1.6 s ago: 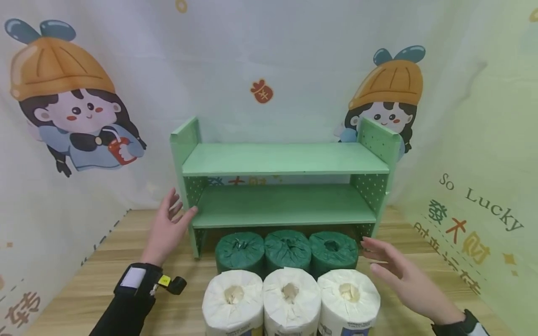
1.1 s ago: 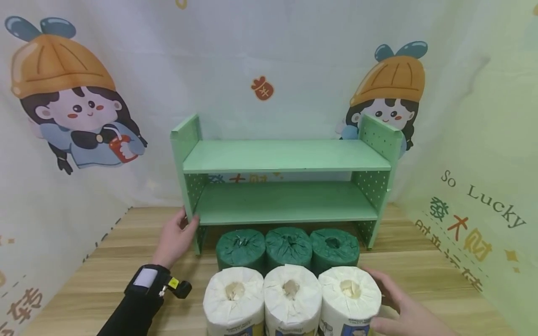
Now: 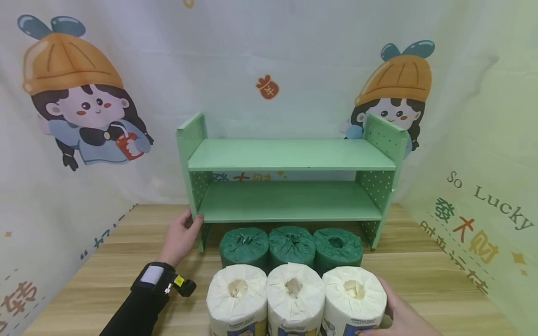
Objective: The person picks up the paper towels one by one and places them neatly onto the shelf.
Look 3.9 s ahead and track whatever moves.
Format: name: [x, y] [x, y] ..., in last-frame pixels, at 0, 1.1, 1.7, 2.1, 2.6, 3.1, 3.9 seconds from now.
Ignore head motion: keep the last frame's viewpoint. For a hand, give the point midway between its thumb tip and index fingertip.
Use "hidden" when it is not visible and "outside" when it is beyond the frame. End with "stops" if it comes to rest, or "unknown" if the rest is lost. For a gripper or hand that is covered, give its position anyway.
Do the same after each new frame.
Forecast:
white wrapped paper roll: [353, 306] [366, 301] [361, 261] [317, 221] [281, 208] [272, 204] [255, 195]
right hand: [348, 287] [363, 283] [357, 243] [315, 209] [280, 196] [273, 195] [256, 189]

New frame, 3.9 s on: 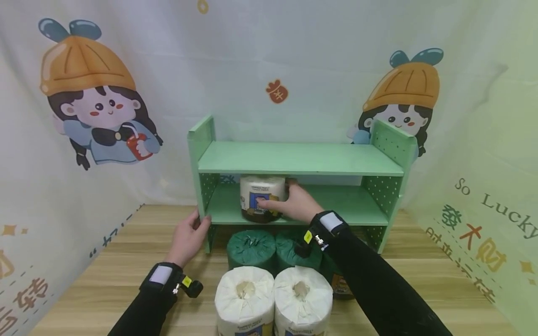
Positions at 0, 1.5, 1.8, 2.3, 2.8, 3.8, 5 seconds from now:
white wrapped paper roll: [262, 197] [246, 192] stops
right hand: [264, 192] [263, 196] [277, 203] [304, 241] [311, 271] [304, 290] [306, 295]

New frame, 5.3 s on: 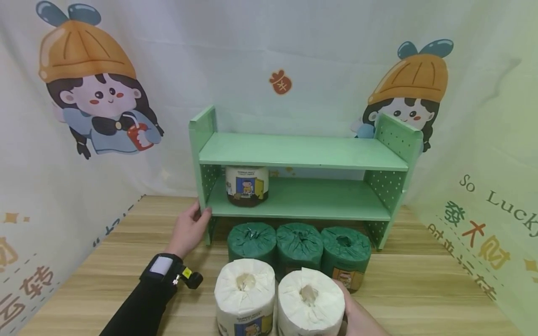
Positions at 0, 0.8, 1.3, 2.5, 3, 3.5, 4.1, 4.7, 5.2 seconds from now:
white wrapped paper roll: [310, 308] [319, 302] [321, 273] [317, 208] [316, 203] [309, 197] [300, 188] [296, 186] [296, 186]
right hand: [309, 293] [315, 288] [317, 257] [310, 196] [311, 193] [307, 191] [298, 181] [293, 182] [299, 179]

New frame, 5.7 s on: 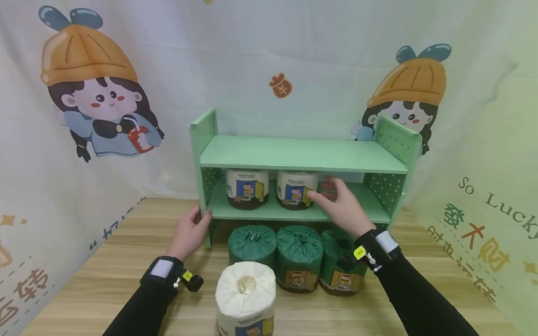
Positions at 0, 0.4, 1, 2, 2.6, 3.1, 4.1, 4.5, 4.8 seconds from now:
white wrapped paper roll: [245, 303] [245, 303] [245, 303] [246, 304] [249, 308] [252, 310] [267, 303] [282, 287] [296, 271]
right hand: [308, 183] [300, 202] [270, 261] [254, 285] [255, 296] [257, 290] [270, 284] [283, 270] [295, 255]

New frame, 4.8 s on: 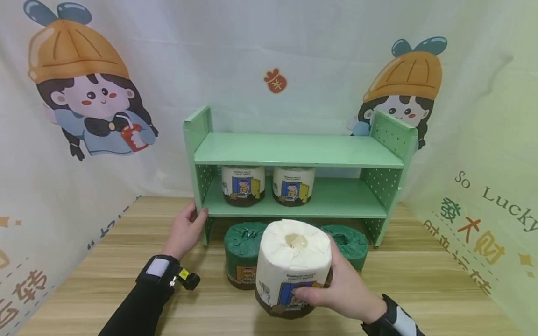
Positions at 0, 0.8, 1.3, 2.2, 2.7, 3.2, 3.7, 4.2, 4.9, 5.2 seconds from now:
white wrapped paper roll: [293, 268] [332, 216] [348, 206] [348, 192] [346, 189] stops
left hand: [205, 199] [205, 198] [205, 199] [205, 199] [205, 199] [205, 199] [205, 200] [203, 233] [237, 228] [238, 234]
right hand: [291, 252] [330, 208] [343, 198] [347, 188] [340, 187] [340, 185] [339, 185] [357, 189] [378, 195] [367, 201]

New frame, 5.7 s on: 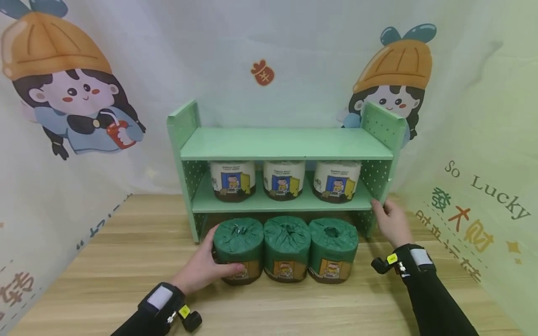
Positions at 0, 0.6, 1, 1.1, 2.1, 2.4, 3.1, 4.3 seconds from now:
green wrapped paper roll: [239, 251] [238, 251] [237, 251] [237, 252] [229, 241] [228, 230] [218, 164] [221, 130]
left hand: [231, 237] [230, 238] [229, 237] [228, 237] [222, 227] [221, 216] [211, 155] [211, 126]

